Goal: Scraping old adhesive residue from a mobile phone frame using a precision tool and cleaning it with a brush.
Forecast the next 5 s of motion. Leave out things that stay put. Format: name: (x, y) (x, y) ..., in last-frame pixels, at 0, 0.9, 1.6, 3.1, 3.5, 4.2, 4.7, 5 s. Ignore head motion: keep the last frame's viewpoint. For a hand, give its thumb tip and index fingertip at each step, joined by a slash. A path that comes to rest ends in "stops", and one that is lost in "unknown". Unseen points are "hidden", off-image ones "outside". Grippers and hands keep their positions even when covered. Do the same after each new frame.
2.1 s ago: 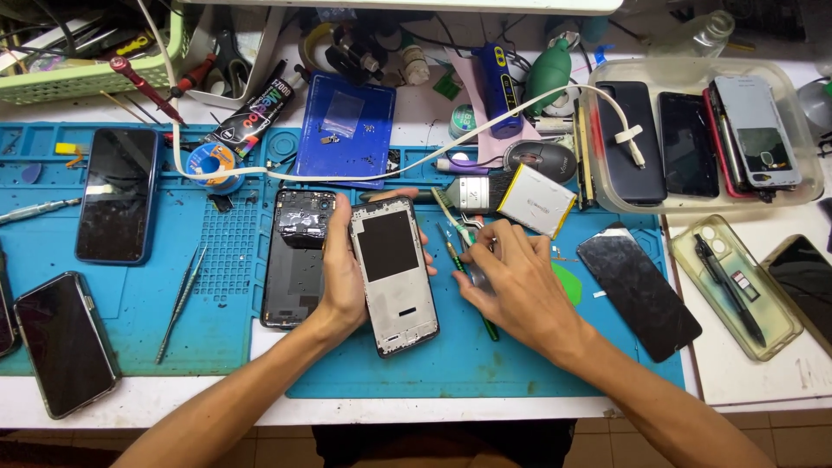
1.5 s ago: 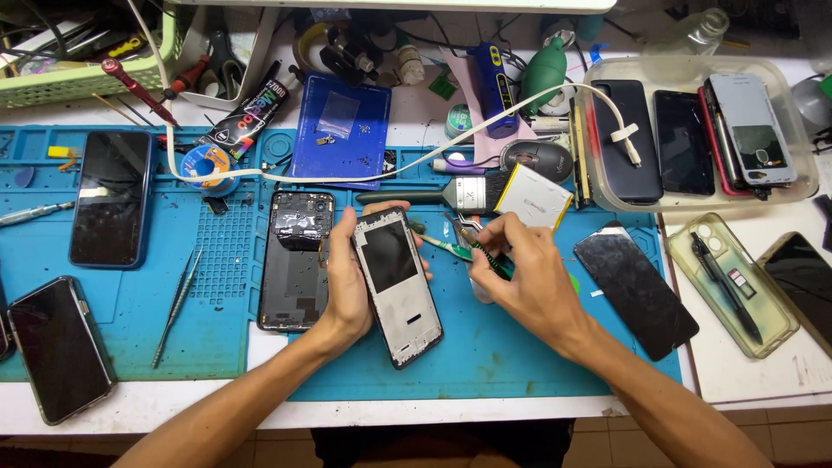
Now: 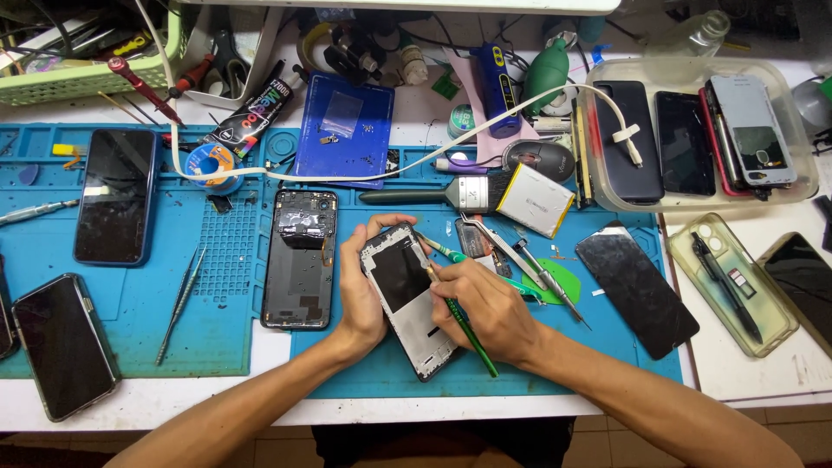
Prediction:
green precision scraper: (462, 320) (464, 312) (467, 321) (463, 317) (464, 309) (484, 307) (481, 307) (477, 302)
left hand: (359, 225)/(410, 218) (358, 225)/(409, 217) (351, 226)/(403, 216) (363, 231)/(413, 224) (371, 235)/(417, 233) (372, 226)/(423, 229) stops
right hand: (429, 292)/(432, 291) (431, 281)/(436, 281) (435, 289)/(441, 294) (435, 280)/(443, 286) (431, 275)/(439, 276) (447, 263)/(448, 259) (441, 266)/(446, 266) (439, 260)/(444, 263)

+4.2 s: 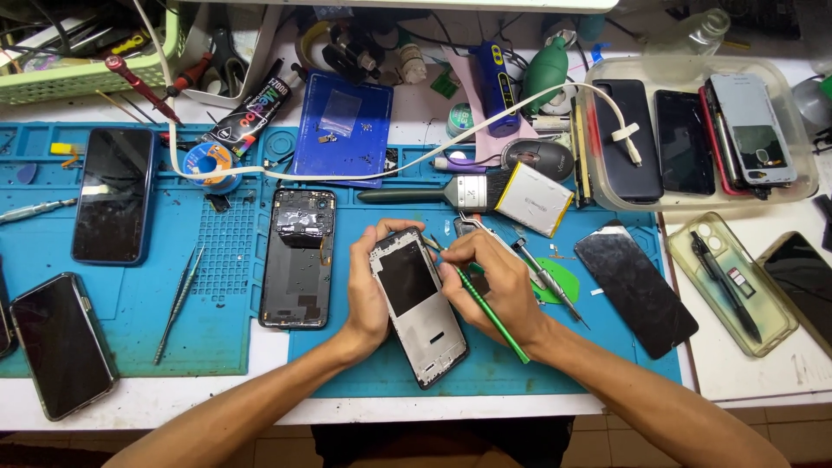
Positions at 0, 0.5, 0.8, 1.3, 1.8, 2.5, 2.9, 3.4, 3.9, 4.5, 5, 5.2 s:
green precision scraper: (482, 306) (479, 306) (475, 301) (475, 308) (478, 310) (480, 301) (489, 300) (486, 302) (487, 296) (500, 273) (506, 257) (514, 257)
left hand: (370, 225)/(421, 227) (372, 224)/(424, 225) (375, 228)/(422, 230) (375, 228)/(426, 232) (376, 228)/(429, 235) (374, 223)/(424, 232) (374, 219)/(430, 231) (374, 222)/(427, 233) (379, 220)/(437, 236) (384, 223)/(448, 240) (384, 221)/(449, 236) (380, 220)/(443, 232)
right hand: (445, 262)/(446, 258) (440, 265)/(444, 264) (437, 258)/(442, 262) (437, 264)/(446, 267) (441, 264)/(448, 268) (437, 259)/(442, 262) (442, 263)/(444, 259) (439, 261)/(445, 263) (440, 259)/(446, 260) (452, 254)/(452, 253) (464, 243)/(462, 231) (459, 242)/(457, 233)

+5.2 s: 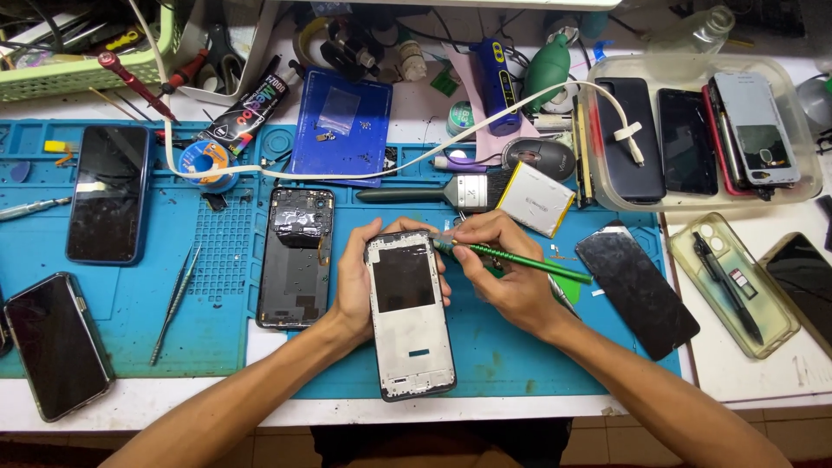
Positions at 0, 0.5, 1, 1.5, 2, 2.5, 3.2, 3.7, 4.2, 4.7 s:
green precision scraper: (515, 259) (501, 276) (502, 269) (502, 262) (508, 262) (506, 261) (509, 242) stops

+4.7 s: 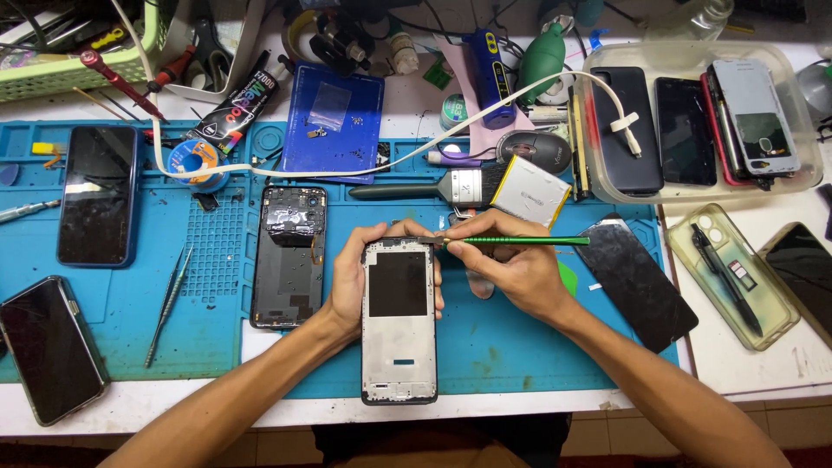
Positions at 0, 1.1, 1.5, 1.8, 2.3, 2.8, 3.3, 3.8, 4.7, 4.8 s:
green precision scraper: (507, 241) (502, 243) (519, 240) (517, 241) (511, 243) (505, 245) (512, 241) (511, 263) (508, 241) (507, 237)
right hand: (458, 245)/(452, 230) (460, 245)/(454, 231) (461, 243)/(456, 233) (459, 243)/(454, 235) (456, 244)/(449, 235) (449, 253)/(442, 246) (460, 243)/(451, 232) (451, 248)/(448, 244) (455, 242)/(446, 233) (457, 243)/(448, 233)

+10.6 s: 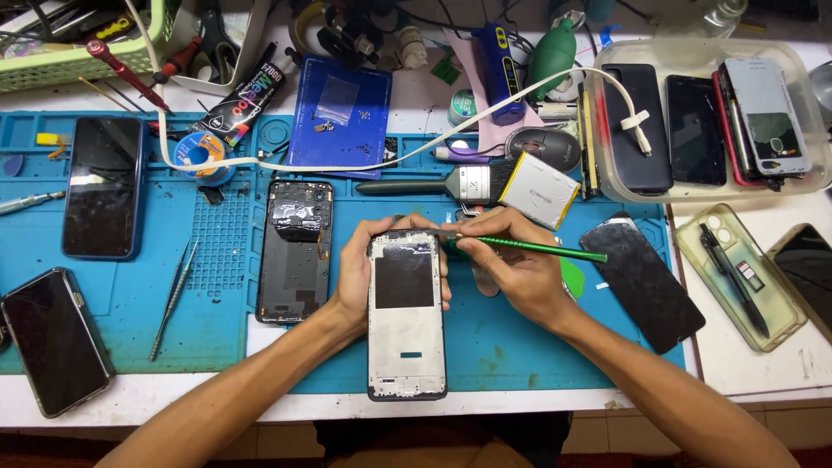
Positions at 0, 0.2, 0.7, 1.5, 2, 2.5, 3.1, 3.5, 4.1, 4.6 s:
green precision scraper: (523, 244) (523, 248) (526, 250) (531, 246) (530, 252) (522, 247) (524, 244) (522, 242) (523, 235) (513, 278)
left hand: (386, 220)/(439, 232) (385, 219)/(440, 233) (385, 223)/(444, 236) (390, 227)/(440, 237) (389, 228)/(438, 239) (386, 225)/(446, 238) (385, 224)/(445, 238) (386, 224)/(446, 238) (389, 223)/(446, 240) (397, 224)/(456, 251)
right hand: (464, 240)/(467, 229) (464, 242)/(466, 233) (469, 240)/(470, 234) (473, 238)/(471, 231) (470, 241)/(470, 237) (466, 242)/(464, 235) (468, 242)/(468, 236) (466, 242)/(464, 236) (468, 238)/(466, 228) (445, 252)/(441, 229)

